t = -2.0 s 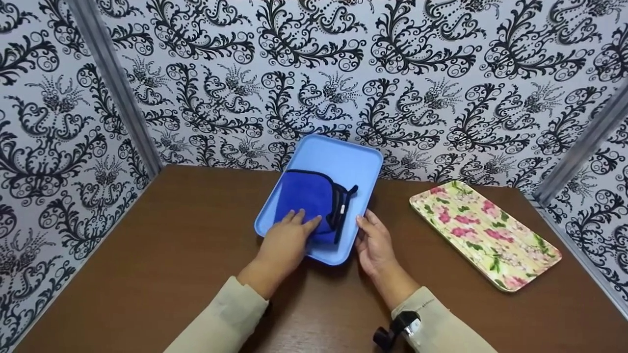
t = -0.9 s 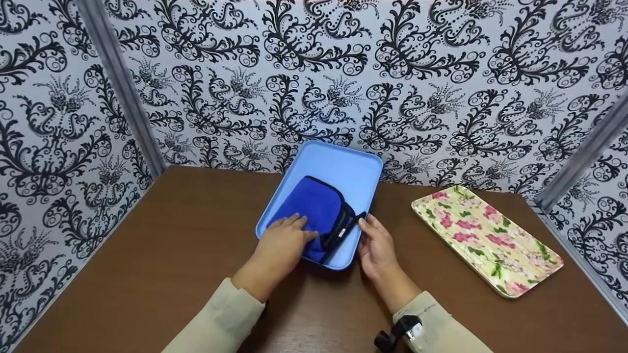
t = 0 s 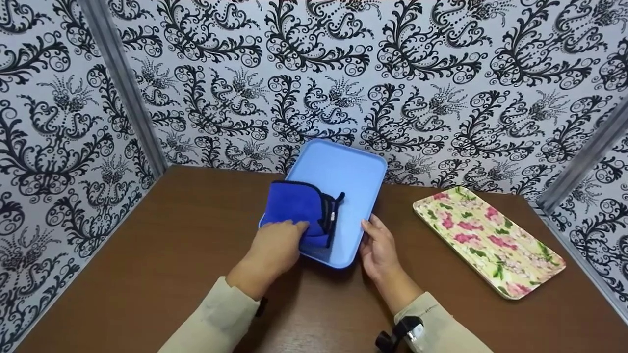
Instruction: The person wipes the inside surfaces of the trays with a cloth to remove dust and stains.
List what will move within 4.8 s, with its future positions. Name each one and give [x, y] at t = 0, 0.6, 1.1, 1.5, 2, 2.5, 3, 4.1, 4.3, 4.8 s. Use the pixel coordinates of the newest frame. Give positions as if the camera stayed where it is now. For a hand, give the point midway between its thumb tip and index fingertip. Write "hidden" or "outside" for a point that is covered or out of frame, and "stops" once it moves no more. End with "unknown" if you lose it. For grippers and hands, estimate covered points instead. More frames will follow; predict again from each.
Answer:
light blue plastic tray: [324, 201] [324, 204] [323, 203] [324, 204] [327, 207] [325, 215] [321, 220] stops
blue cloth with black trim: [300, 211] [326, 227] [314, 228] [297, 222] [275, 216] [268, 205] [265, 205] [252, 172] [252, 174] [251, 196]
left hand: [303, 235] [323, 252] [310, 256] [294, 251] [272, 232] [250, 196] [248, 195] [237, 166] [238, 171] [236, 191]

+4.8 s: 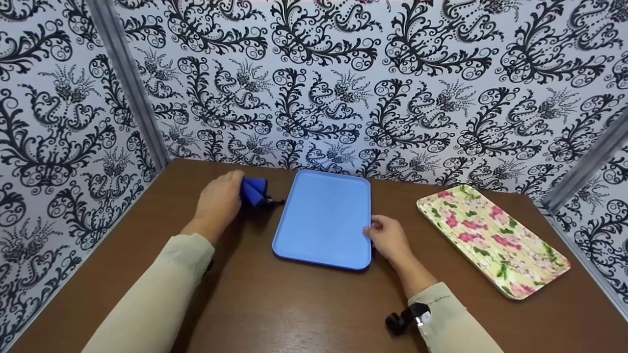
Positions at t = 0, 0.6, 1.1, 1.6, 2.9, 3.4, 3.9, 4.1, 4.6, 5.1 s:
floral patterned tray: [493, 239] [493, 239] [493, 239] [484, 238] hidden hidden [475, 239] [470, 237] [443, 228] [384, 217]
left hand: [239, 185] [235, 172] [236, 171] [239, 173] [243, 175] [243, 174] [242, 175] [243, 176] [240, 177] [237, 171]
right hand: [368, 227] [374, 226] [447, 212] [523, 210] unknown

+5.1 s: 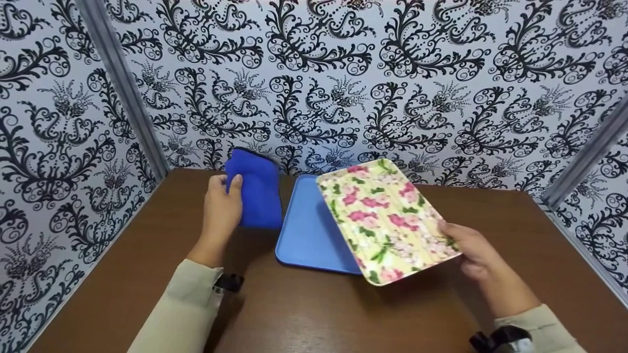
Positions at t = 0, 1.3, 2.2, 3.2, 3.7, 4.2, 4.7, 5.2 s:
blue cloth with black trim: [255, 188] [285, 186] [305, 203] [330, 225] [340, 228] [354, 230] [372, 231] [378, 230]
floral patterned tray: [386, 220] [346, 224] [350, 217] [369, 208] [376, 206] [383, 205] stops
left hand: [237, 180] [295, 199] [321, 226] [347, 250] [360, 252] [382, 256] [407, 256] [407, 254]
right hand: [441, 229] [395, 233] [400, 231] [413, 228] [418, 229] [426, 227] stops

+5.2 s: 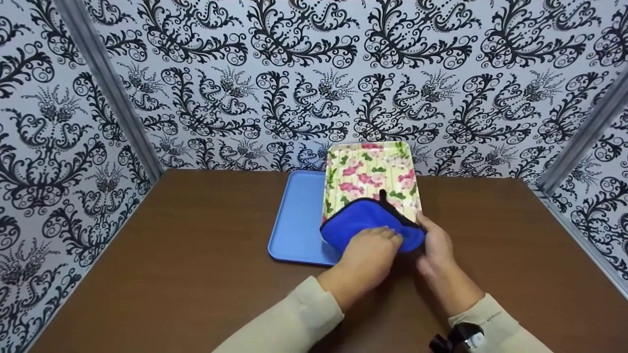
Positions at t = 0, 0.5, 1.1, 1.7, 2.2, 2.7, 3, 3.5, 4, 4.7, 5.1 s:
blue cloth with black trim: [369, 224] [346, 204] [332, 179] [321, 165] [356, 187] [374, 206] [380, 213] [348, 181] [327, 164] [334, 157] [352, 165]
floral patterned tray: [373, 195] [374, 194] [368, 193] [360, 195] [367, 197] [367, 196] [367, 196] [367, 196] [357, 201] [353, 204] [351, 206]
left hand: [398, 246] [361, 224] [346, 195] [345, 176] [379, 206] [401, 229] [397, 243] [357, 209] [342, 180] [359, 167] [374, 179]

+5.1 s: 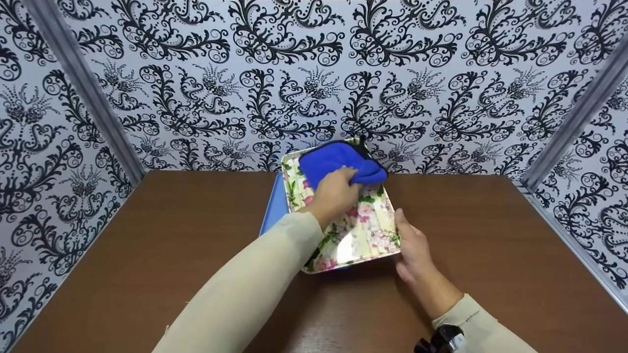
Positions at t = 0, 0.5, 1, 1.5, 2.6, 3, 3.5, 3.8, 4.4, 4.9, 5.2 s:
blue cloth with black trim: [339, 165] [364, 191] [371, 214] [373, 219] [360, 175] [345, 165] [315, 162] [317, 167] [347, 182] [370, 193] [359, 185]
floral patterned tray: [339, 206] [345, 204] [349, 201] [350, 197] [347, 200] [345, 201] [344, 201] [345, 201] [349, 199] [355, 195] [356, 193]
left hand: [362, 179] [381, 210] [383, 238] [379, 246] [366, 199] [353, 187] [328, 179] [335, 181] [364, 200] [378, 223] [361, 219]
right hand: [390, 214] [396, 221] [403, 221] [402, 221] [393, 220] [391, 222] [392, 221] [392, 220] [395, 220] [401, 215] [404, 216]

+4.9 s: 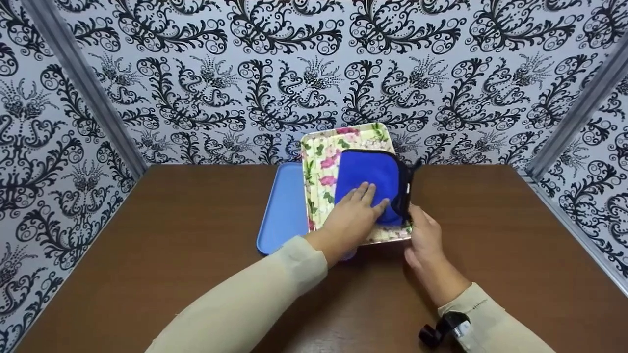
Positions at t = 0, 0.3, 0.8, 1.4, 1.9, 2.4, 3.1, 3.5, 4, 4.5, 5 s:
blue cloth with black trim: [372, 184] [360, 176] [332, 163] [353, 183] [371, 200] [354, 188] [342, 184] [348, 198] [356, 212] [351, 222] [329, 219]
floral patterned tray: [356, 186] [357, 184] [356, 184] [360, 183] [362, 182] [362, 182] [362, 182] [367, 181] [375, 181] [395, 186] [410, 198]
left hand: [380, 215] [362, 210] [341, 185] [366, 204] [377, 224] [358, 219] [346, 210] [351, 221] [360, 236] [343, 233] [309, 213]
right hand: [404, 206] [406, 207] [406, 206] [408, 205] [411, 206] [409, 206] [410, 205] [413, 204] [422, 205] [441, 210] [459, 216]

